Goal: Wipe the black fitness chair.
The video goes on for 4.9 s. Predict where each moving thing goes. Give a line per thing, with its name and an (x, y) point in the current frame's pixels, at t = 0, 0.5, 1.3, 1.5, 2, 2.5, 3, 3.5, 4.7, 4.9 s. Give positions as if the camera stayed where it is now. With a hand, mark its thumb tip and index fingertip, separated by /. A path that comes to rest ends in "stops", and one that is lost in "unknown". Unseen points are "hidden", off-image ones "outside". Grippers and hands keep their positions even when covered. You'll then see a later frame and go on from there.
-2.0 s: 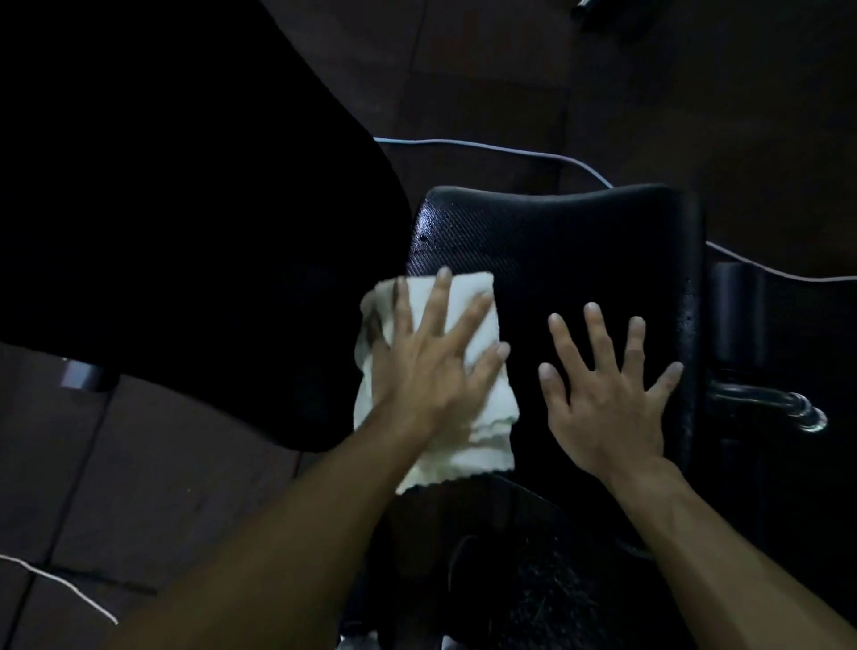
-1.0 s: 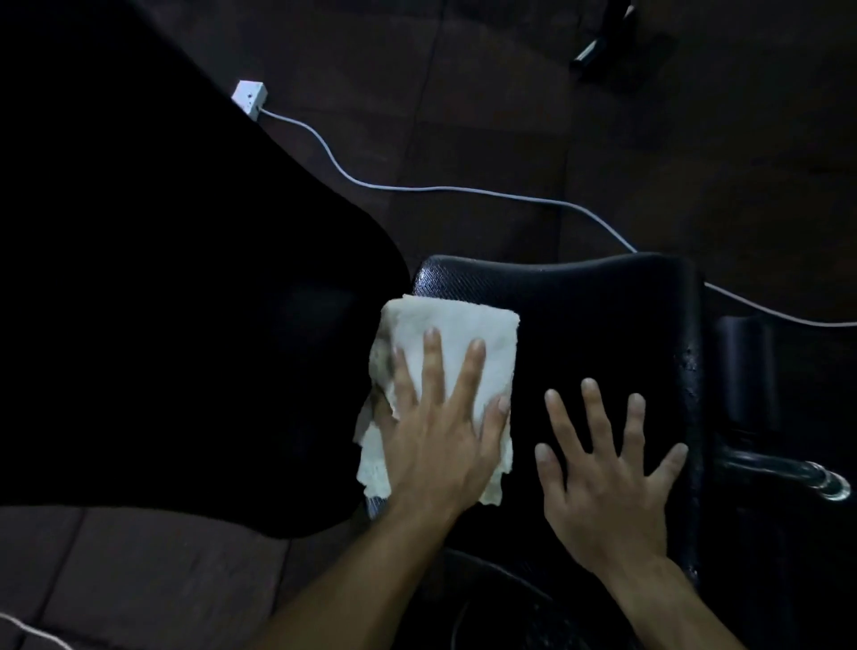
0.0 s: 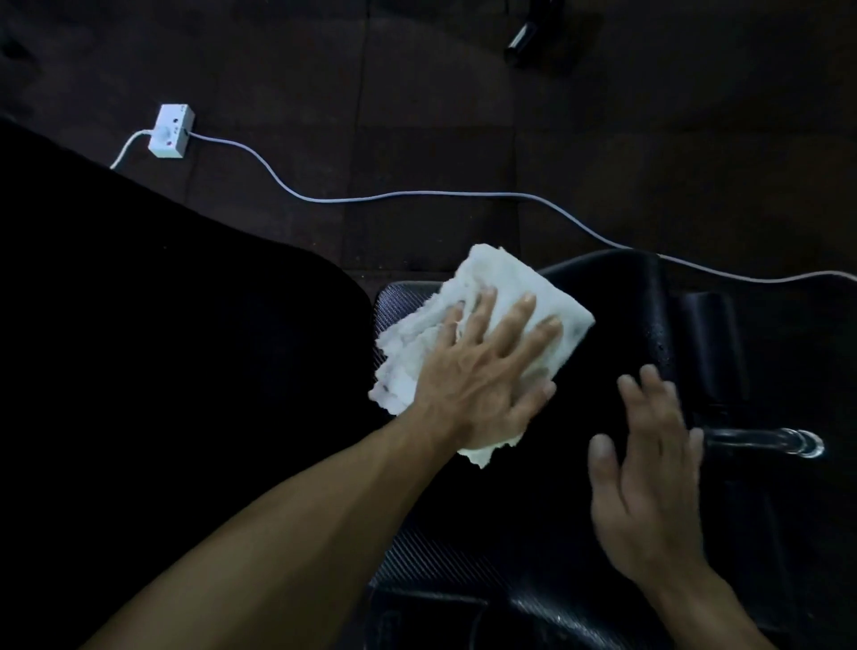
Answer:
white cleaning cloth: (479, 348) (500, 360) (557, 376) (560, 391) (581, 347) (618, 307) (638, 383) (645, 452) (596, 569) (550, 556)
left hand: (549, 381)/(552, 316) (399, 342)/(382, 300) (480, 351)/(477, 301) (486, 362)/(481, 305) (499, 337)/(491, 285) (522, 377)/(500, 291) (556, 453)/(519, 337) (546, 519)/(507, 389) (466, 529)/(427, 439) (441, 507)/(401, 430)
right hand: (599, 438)/(624, 377) (423, 355)/(446, 294) (491, 385)/(511, 313) (498, 416)/(516, 352) (524, 352)/(545, 290) (567, 297)/(601, 250) (583, 382)/(624, 323) (583, 462)/(621, 390) (513, 627)/(534, 531) (479, 622)/(486, 513)

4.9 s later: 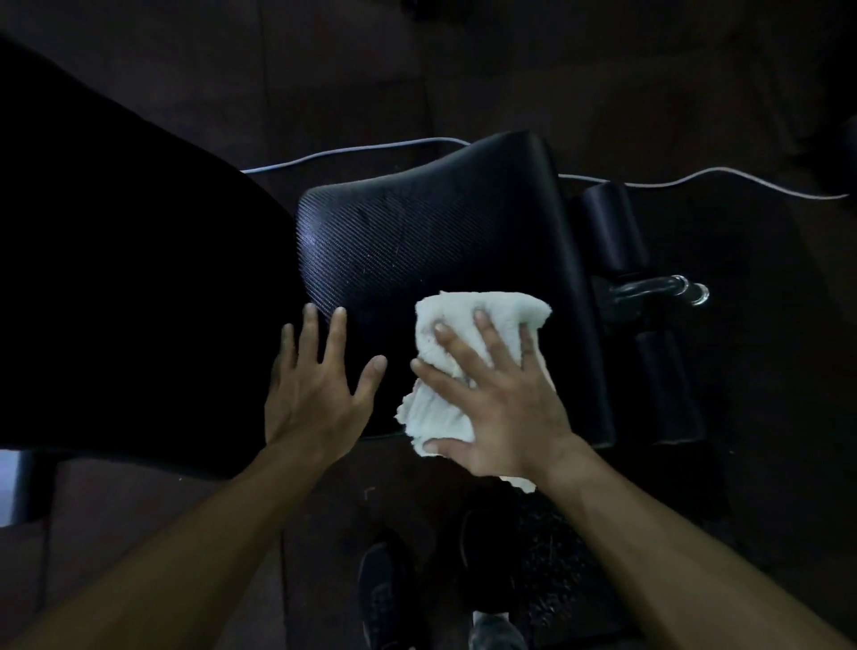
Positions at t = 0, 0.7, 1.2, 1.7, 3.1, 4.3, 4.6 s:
white cleaning cloth: (478, 381) (444, 365) (433, 360) (378, 337) (393, 305) (416, 365) (434, 363)
left hand: (379, 358)/(335, 306) (516, 370)/(488, 308) (502, 372)/(468, 301) (442, 332)/(404, 265) (453, 311)/(428, 256) (443, 423)/(347, 327) (430, 424)/(385, 296)
right hand: (428, 445)/(421, 360) (509, 336)/(511, 292) (490, 343)/(494, 303) (477, 352)/(485, 303) (481, 350)/(497, 296) (406, 398)/(401, 338) (417, 393)/(443, 333)

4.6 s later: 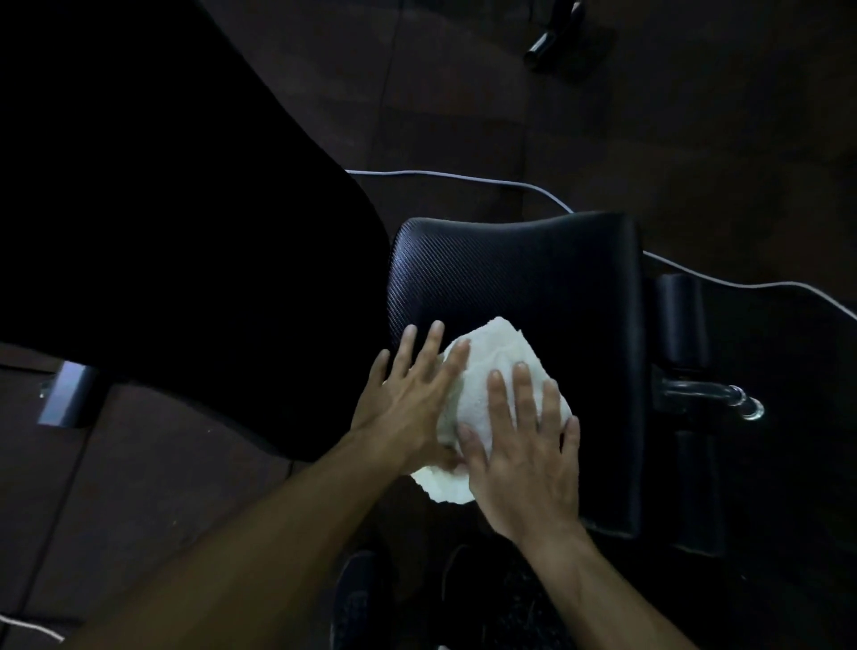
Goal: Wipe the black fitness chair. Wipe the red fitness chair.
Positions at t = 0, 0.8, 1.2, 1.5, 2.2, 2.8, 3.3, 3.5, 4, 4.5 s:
white cleaning cloth: (486, 407) (481, 421) (509, 433) hidden hidden hidden hidden hidden hidden hidden
left hand: (469, 463)/(462, 336) (394, 482)/(403, 347) (352, 525)/(371, 335) unknown
right hand: (465, 431)/(501, 381) (428, 486)/(437, 381) (518, 487)/(478, 433) unknown

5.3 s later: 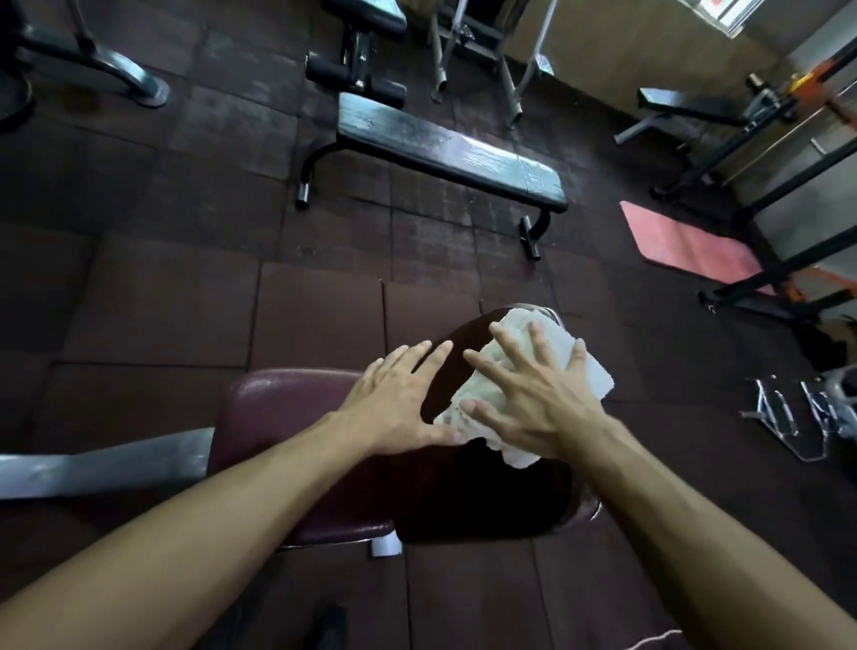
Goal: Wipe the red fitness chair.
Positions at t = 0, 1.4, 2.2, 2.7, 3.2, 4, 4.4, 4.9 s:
white cleaning cloth: (524, 385) (505, 395) (505, 407) (499, 400) (496, 397) (480, 440) (479, 437) (470, 408)
left hand: (467, 438)/(449, 338) (477, 501)/(419, 406) (468, 510)/(416, 403) (462, 444)/(412, 369) (509, 402)/(501, 359) (516, 430)/(500, 381) (515, 431)/(500, 383) (506, 390)/(487, 347)
right hand: (462, 407)/(470, 349) (462, 436)/(460, 386) (465, 450)/(460, 397) (471, 439)/(471, 403) (521, 461)/(530, 386) (534, 451)/(542, 381) (535, 456)/(540, 384) (501, 391)/(511, 324)

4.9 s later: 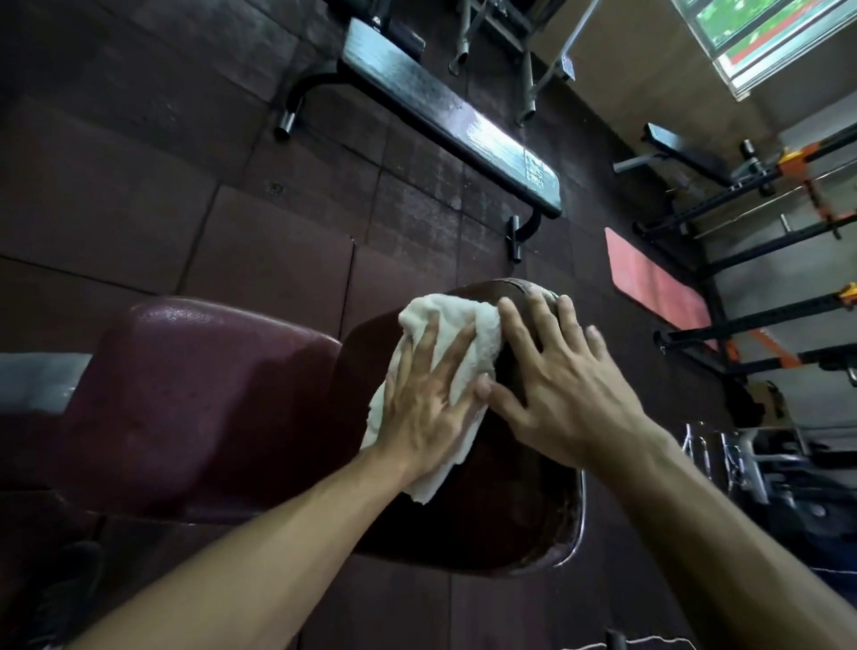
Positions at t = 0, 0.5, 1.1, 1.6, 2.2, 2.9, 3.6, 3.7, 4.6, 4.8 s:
white cleaning cloth: (434, 389) (422, 392) (428, 403) (444, 477) (466, 470) (417, 389) (389, 357) (384, 378) (371, 398) (357, 448)
left hand: (486, 375)/(471, 319) (481, 378)/(462, 321) (486, 383)/(466, 326) (504, 490)/(500, 417) (527, 497)/(529, 428) (469, 377)/(463, 323) (430, 335)/(422, 297) (428, 368)/(420, 326) (405, 377)/(391, 338) (400, 438)/(387, 393)
right hand: (480, 374)/(508, 295) (471, 374)/(499, 309) (487, 366)/(502, 308) (478, 340)/(478, 289) (469, 334)/(454, 298) (469, 382)/(460, 324) (454, 424)/(465, 365) (454, 425)/(466, 365) (421, 410)/(430, 345) (421, 410)/(427, 347)

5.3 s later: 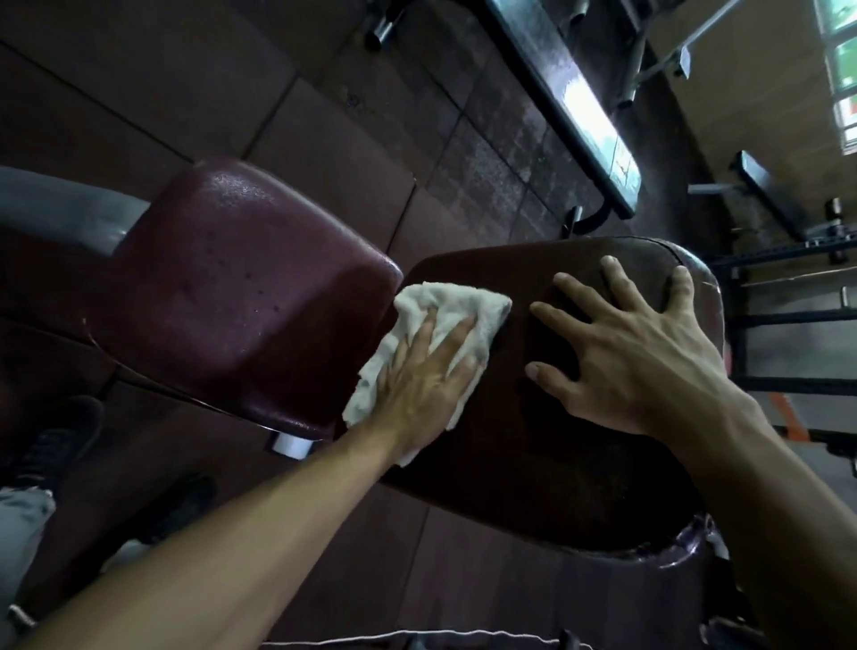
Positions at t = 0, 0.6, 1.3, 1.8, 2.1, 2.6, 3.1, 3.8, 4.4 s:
white cleaning cloth: (428, 362) (436, 426) (421, 387) (421, 351) (425, 359) (450, 306) (415, 327) (387, 350) (372, 402)
left hand: (476, 354)/(469, 314) (489, 431)/(498, 364) (484, 373)/(468, 311) (483, 327)/(461, 278) (479, 338)/(466, 287) (499, 295)/(493, 250) (459, 306)/(444, 274) (426, 335)/(419, 293) (421, 389)/(409, 340)
right hand: (523, 352)/(534, 294) (521, 351)/(535, 295) (502, 329)/(505, 280) (512, 317)/(511, 265) (517, 328)/(530, 301) (523, 336)/(546, 290) (501, 309)/(502, 258) (493, 308)/(501, 261) (491, 319)/(498, 268)

